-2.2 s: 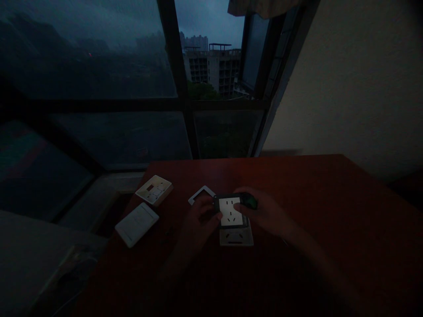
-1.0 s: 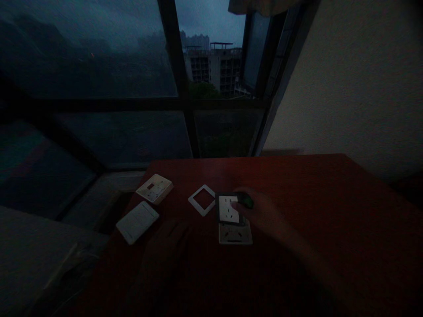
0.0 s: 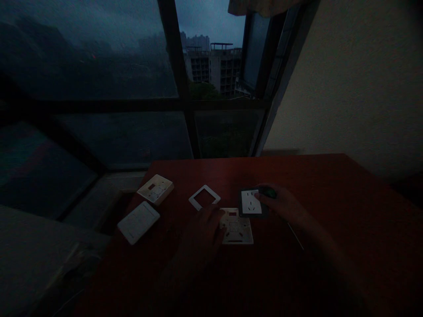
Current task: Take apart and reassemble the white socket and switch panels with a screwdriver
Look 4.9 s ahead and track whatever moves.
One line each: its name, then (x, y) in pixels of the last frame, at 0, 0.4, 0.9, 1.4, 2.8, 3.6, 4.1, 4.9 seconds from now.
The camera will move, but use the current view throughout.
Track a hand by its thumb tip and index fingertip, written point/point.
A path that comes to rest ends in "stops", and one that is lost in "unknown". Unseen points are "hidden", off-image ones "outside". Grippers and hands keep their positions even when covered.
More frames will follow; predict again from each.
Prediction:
white socket module with dark rim: (251, 202) (256, 197) (251, 199) (244, 206) (233, 214) stops
white square cover frame: (205, 199) (205, 199) (205, 199) (205, 199) (214, 205) (231, 213) (233, 217) (233, 212)
white square mounting box: (236, 226) (237, 227) (196, 179) (189, 177) stops
green-handled screwdriver: (278, 207) (284, 206) (280, 207) (273, 213) (259, 210) (260, 212) (264, 217) (266, 220)
left hand: (221, 228)/(225, 213) (234, 250)/(240, 218) (199, 191)/(197, 180) (192, 185)/(197, 176) (219, 220)/(218, 221) (228, 230)/(232, 228) (228, 234)/(234, 230) (221, 217)/(216, 199)
right hand: (257, 194)/(255, 190) (262, 190)/(261, 187) (259, 193)/(257, 188) (249, 198)/(247, 194) (239, 204)/(237, 202) (240, 214)/(233, 206) (240, 210)/(235, 205) (242, 207)/(237, 199)

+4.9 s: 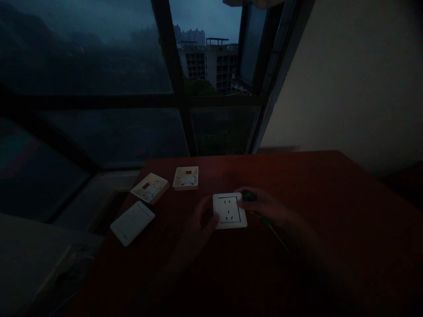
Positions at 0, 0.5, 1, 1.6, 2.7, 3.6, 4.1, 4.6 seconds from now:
white socket module with dark rim: (229, 210) (224, 205) (218, 206) (212, 211) (183, 203) (174, 201) stops
white square cover frame: (229, 210) (224, 205) (218, 206) (212, 211) (183, 203) (174, 201) stops
green-handled screwdriver: (263, 217) (260, 214) (256, 218) hidden hidden (194, 214) (194, 209) (194, 209)
left hand: (218, 215)/(213, 197) (215, 212)/(208, 195) (210, 210)/(203, 192) (208, 219)/(204, 198) (182, 213)/(182, 191) (176, 210)/(174, 189) (249, 222)/(253, 228) (241, 212)/(245, 219)
right hand: (238, 204)/(234, 197) (234, 203)/(231, 190) (229, 212)/(222, 193) unknown

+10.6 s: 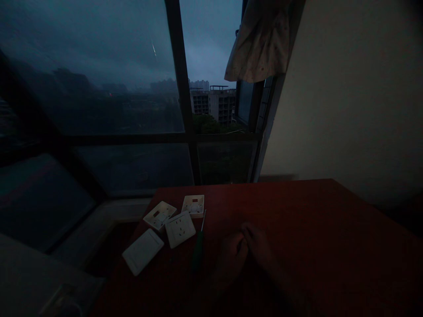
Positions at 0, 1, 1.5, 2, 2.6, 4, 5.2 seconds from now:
green-handled screwdriver: (201, 237) (201, 237) (201, 237) (201, 237) (201, 237) (201, 235) (247, 225)
left hand: (245, 241)/(250, 247) (246, 241)/(250, 247) (245, 242)/(251, 247) (246, 241)/(251, 246) (245, 242)/(251, 247) (197, 246)/(198, 238) (202, 215)/(204, 214)
right hand: (243, 227)/(240, 235) (243, 227)/(240, 236) (243, 227)/(239, 235) (243, 227)/(240, 235) (243, 228)/(240, 236) (240, 230)/(235, 236) (243, 225)/(241, 223)

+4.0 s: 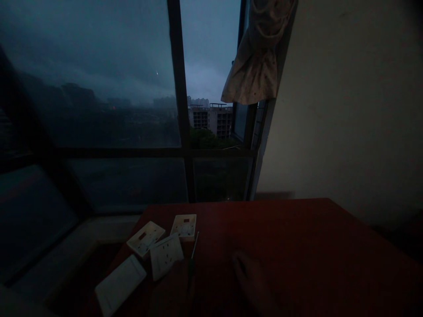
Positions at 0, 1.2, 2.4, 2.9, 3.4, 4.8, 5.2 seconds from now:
white socket module with dark rim: (167, 255) (167, 255) (167, 255) (167, 255) (173, 253) (211, 291) (213, 293)
white square cover frame: (167, 255) (167, 255) (167, 255) (167, 255) (173, 253) (211, 290) (214, 292)
white square mounting box: (184, 226) (184, 225) (235, 270) (234, 275) (234, 275) (244, 271) (244, 271)
green-handled screwdriver: (192, 262) (242, 251) (252, 246) (249, 250) (250, 248) outside outside
left hand: (186, 277)/(188, 266) (194, 238)/(196, 236) (243, 292)/(245, 282) (233, 293)/(224, 253) (180, 259)/(181, 233) outside/(215, 266) outside/(218, 267)
right hand: (235, 257)/(229, 265) (238, 252)/(236, 248) (246, 251)/(246, 247) (245, 254)/(244, 248) (246, 251)/(244, 248) outside outside

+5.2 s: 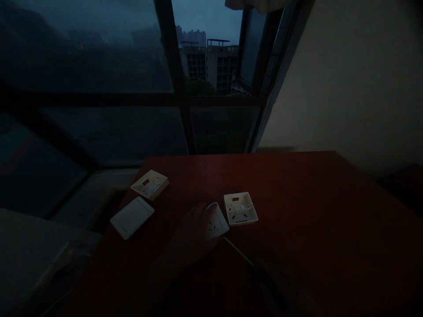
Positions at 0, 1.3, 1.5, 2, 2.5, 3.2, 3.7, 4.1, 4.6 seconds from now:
white socket module with dark rim: (213, 223) (213, 221) (219, 228) (219, 234) (219, 234) (215, 226) (232, 213) stops
white square cover frame: (213, 223) (213, 221) (219, 228) (201, 199) stops
green-handled screwdriver: (258, 269) (255, 267) (249, 266) (254, 263) (264, 254) (255, 201) (251, 208) stops
left hand: (217, 239)/(217, 206) (217, 233)/(216, 203) (223, 241)/(222, 208) (206, 208)/(203, 186) (214, 221)/(212, 197) (215, 241)/(216, 208) (235, 231)/(236, 198) (233, 231)/(235, 200) (233, 235)/(237, 203)
right hand: (266, 284)/(256, 263) (261, 283)/(252, 261) (256, 279)/(248, 260) (257, 274)/(253, 257) (268, 264)/(262, 251) (256, 207)/(255, 200) (250, 215)/(247, 208) stops

